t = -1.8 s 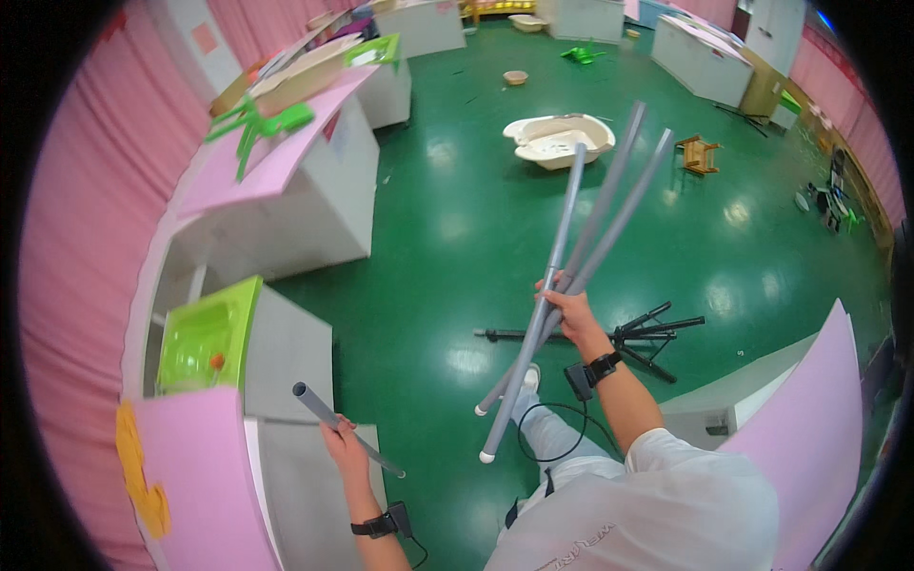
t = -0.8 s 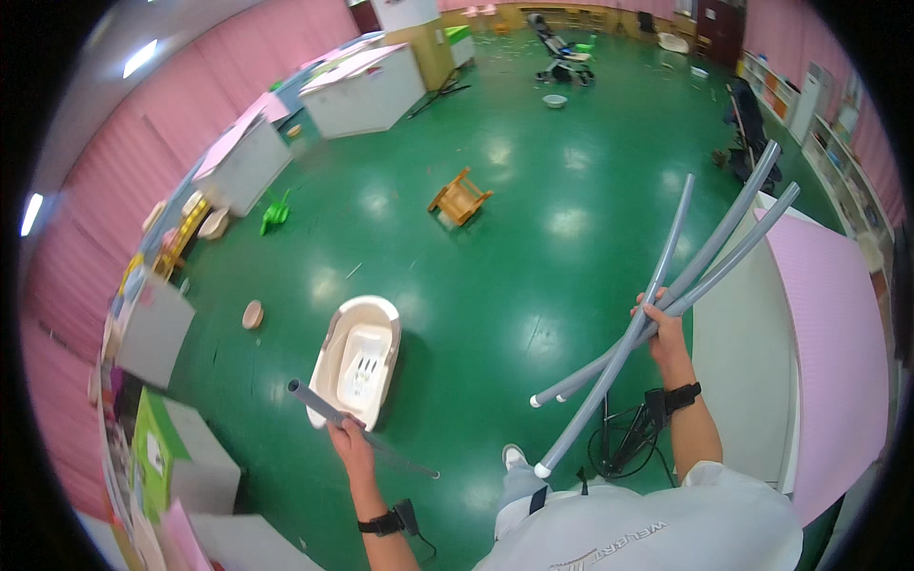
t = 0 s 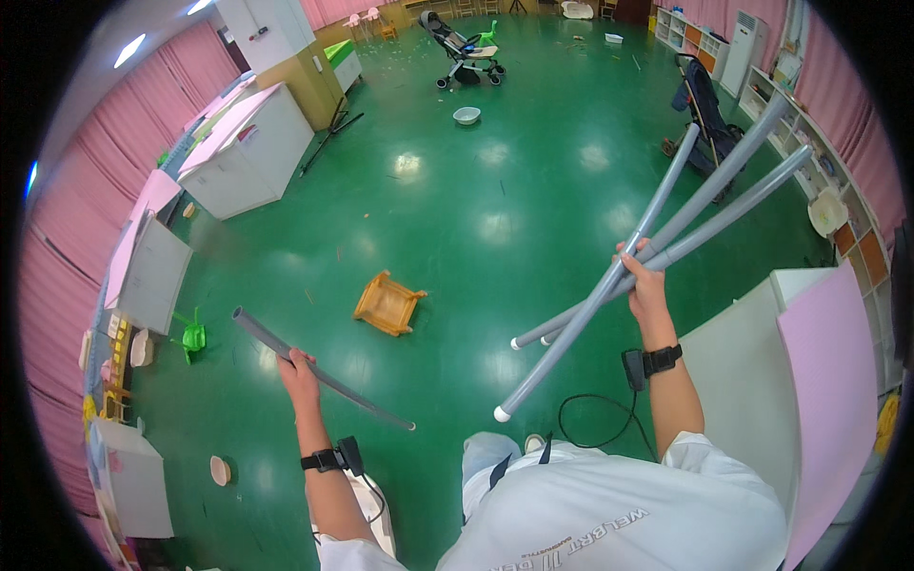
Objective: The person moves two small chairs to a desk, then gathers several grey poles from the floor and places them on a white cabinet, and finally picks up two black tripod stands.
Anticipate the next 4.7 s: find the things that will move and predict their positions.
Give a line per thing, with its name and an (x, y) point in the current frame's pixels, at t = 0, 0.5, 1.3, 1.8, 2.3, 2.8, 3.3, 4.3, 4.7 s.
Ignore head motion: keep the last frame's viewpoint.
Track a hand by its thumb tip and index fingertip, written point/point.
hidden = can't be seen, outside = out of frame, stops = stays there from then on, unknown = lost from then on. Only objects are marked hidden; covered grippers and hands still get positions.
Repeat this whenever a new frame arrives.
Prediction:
single grey pole: (320, 375) (328, 342) (289, 224) (331, 150) (352, 104) (373, 85) (382, 74) (383, 60) (367, 63)
bundle of three grey poles: (633, 268) (641, 272) (474, 116) (444, 97) (430, 76) (436, 59) (440, 52) (423, 44) (402, 45)
left hand: (293, 350)/(298, 351) (309, 312)/(312, 316) (278, 205)/(281, 209) (333, 140)/(335, 143) (352, 100)/(353, 103) (373, 81)/(374, 84) (381, 72)/(382, 73) (382, 58)/(382, 60) (364, 62)/(364, 64)
right hand: (625, 259)/(638, 248) (631, 258)/(647, 251) (463, 116)/(474, 109) (433, 100)/(443, 95) (422, 79)/(428, 76) (429, 61)/(437, 58) (434, 53)/(441, 52) (419, 45)/(423, 44) (399, 46)/(401, 45)

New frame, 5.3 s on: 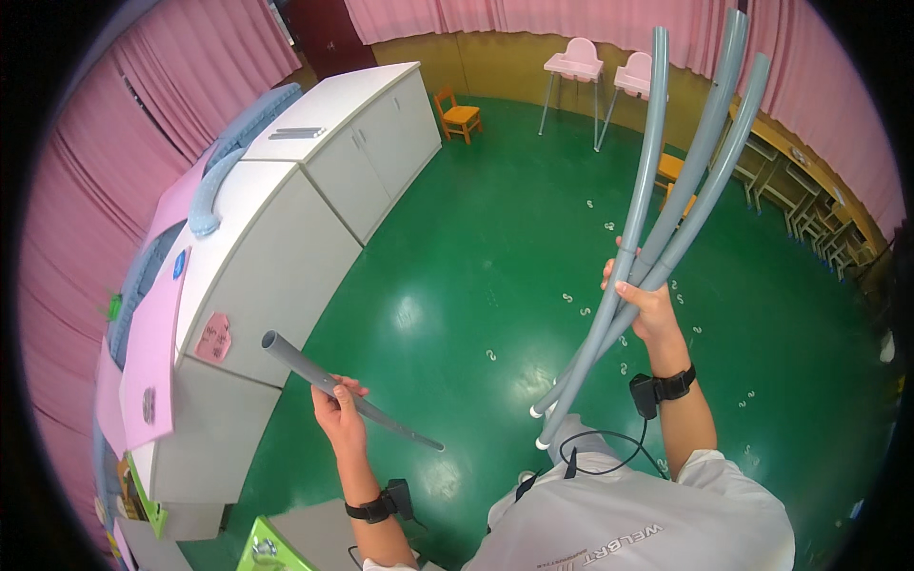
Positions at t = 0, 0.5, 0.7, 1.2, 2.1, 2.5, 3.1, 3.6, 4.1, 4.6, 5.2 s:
single grey pole: (350, 398) (311, 208) (307, 171) (306, 110) (321, 146) (334, 155) (338, 136) (336, 141) stops
bundle of three grey poles: (633, 274) (492, 99) (449, 79) (394, 56) (343, 107) (343, 122) (343, 133) (352, 129) stops
left hand: (339, 383)/(339, 378) (295, 195)/(297, 198) (291, 159)/(295, 163) (294, 90)/(295, 98) (303, 129)/(301, 135) (318, 143)/(314, 148) (338, 130)/(332, 132) (340, 135)/(333, 134) stops
right hand: (618, 286)/(621, 242) (479, 107)/(483, 95) (439, 82)/(443, 74) (386, 59)/(389, 56) (339, 110)/(341, 110) (339, 125)/(342, 126) (340, 133)/(341, 136) (347, 130)/(348, 131) stops

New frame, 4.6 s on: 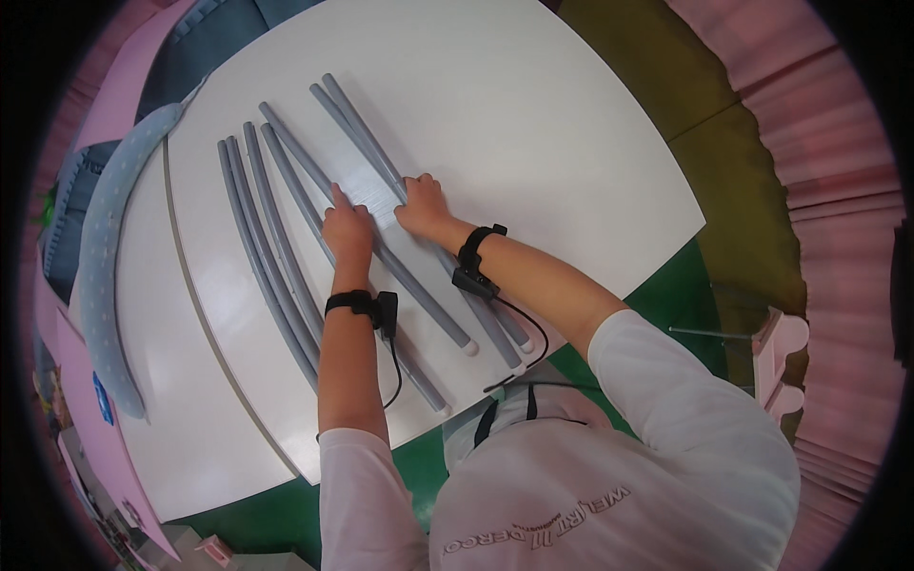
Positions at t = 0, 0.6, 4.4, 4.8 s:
left hand: (357, 208)/(332, 186) (350, 242)/(337, 226) outside outside
right hand: (406, 208)/(409, 186) (396, 189)/(406, 166) outside outside

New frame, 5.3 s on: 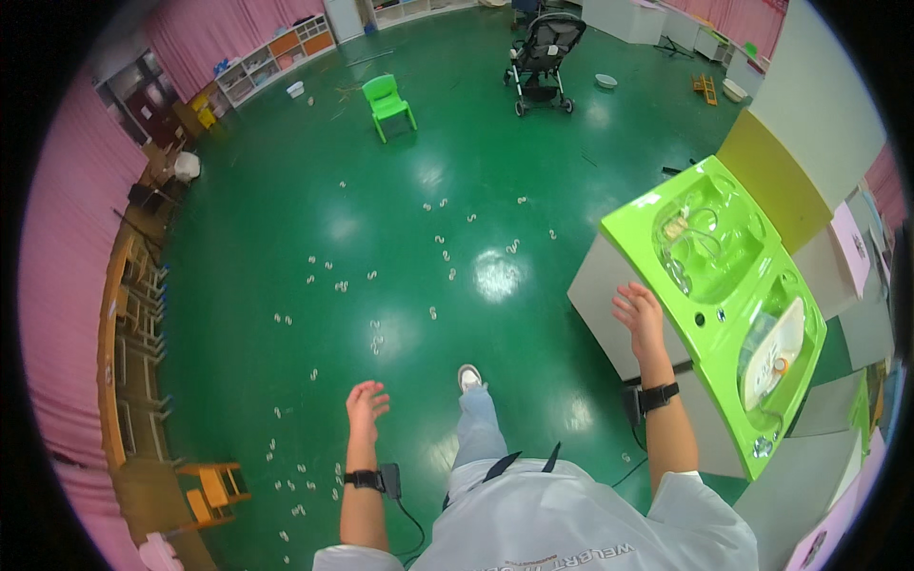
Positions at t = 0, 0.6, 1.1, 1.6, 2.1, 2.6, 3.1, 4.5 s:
left hand: (370, 389)/(374, 385) (419, 175)/(421, 177) (470, 98)/(472, 101) (552, 48)/(554, 50) (595, 39)/(596, 40) (624, 37)/(625, 39) (650, 37)/(651, 39) (664, 22)/(664, 23)
right hand: (634, 298)/(629, 288) (626, 186)/(624, 186) (624, 107)/(623, 108) (637, 83)/(638, 88) (664, 74)/(664, 77) (682, 61)/(682, 64) (707, 69)/(707, 72) (701, 39)/(700, 40)

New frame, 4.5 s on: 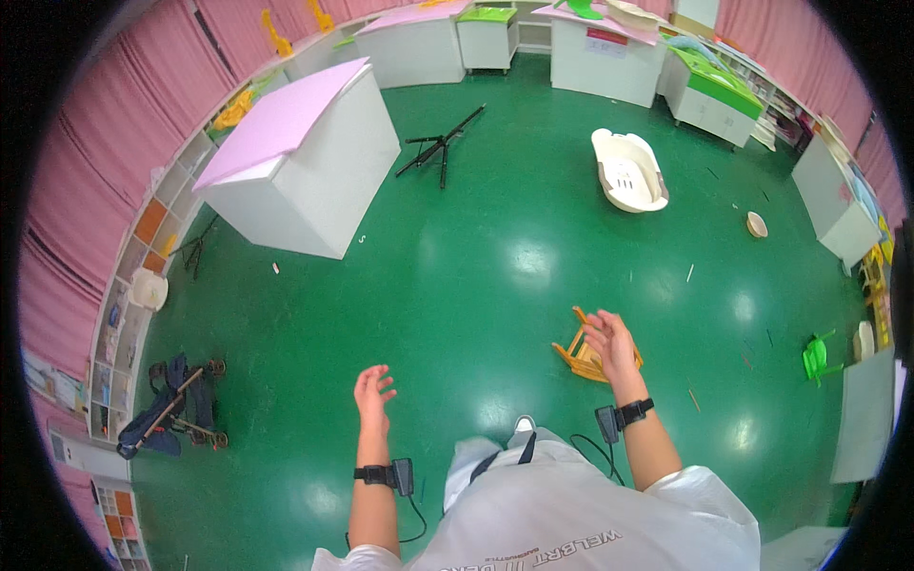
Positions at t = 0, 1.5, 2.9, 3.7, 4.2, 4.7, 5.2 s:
black tripod stand: (441, 143) (441, 143) (457, 136) (415, 88) (422, 103) (432, 111) (388, 169)
left hand: (377, 376)/(382, 374) (405, 120)/(404, 124) (448, 147)/(446, 152) (419, 91)/(413, 92) (422, 106)/(419, 109) (428, 107)/(423, 109) (387, 170)/(381, 172)
right hand: (611, 323)/(601, 318) (507, 78)/(506, 85) (462, 114)/(463, 116) (411, 77)/(412, 80) (427, 70)/(422, 73) (439, 94)/(435, 95) (393, 149)/(389, 151)

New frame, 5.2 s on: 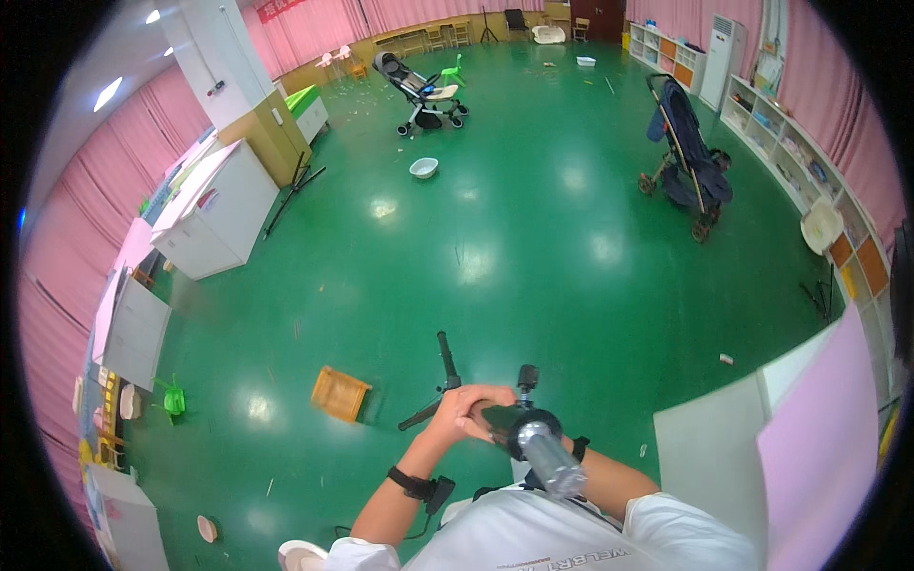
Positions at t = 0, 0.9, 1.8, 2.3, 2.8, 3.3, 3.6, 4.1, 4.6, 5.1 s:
black tripod stand: (488, 415) (478, 149) (405, 92) (358, 97) (330, 107) (332, 119) (344, 128) (345, 131) (347, 133) (333, 129)
black tripod stand: (294, 191) (294, 191) (294, 191) (294, 191) (294, 191) (294, 191) (294, 191) (294, 191) (284, 187) (271, 143)
left hand: (489, 413)/(495, 402) (479, 153)/(478, 143) (358, 166)/(359, 167) (310, 167)/(312, 169) (280, 176)/(283, 180) (268, 188)/(271, 192) (270, 202)/(275, 205) (279, 227)/(285, 227) (268, 227)/(272, 224) (264, 163)/(264, 163)
right hand: (467, 427)/(467, 417) (462, 143)/(462, 138) (402, 86)/(402, 84) (357, 89)/(358, 87) (330, 94)/(330, 93) (329, 101)/(329, 99) (336, 98)/(337, 97) unknown

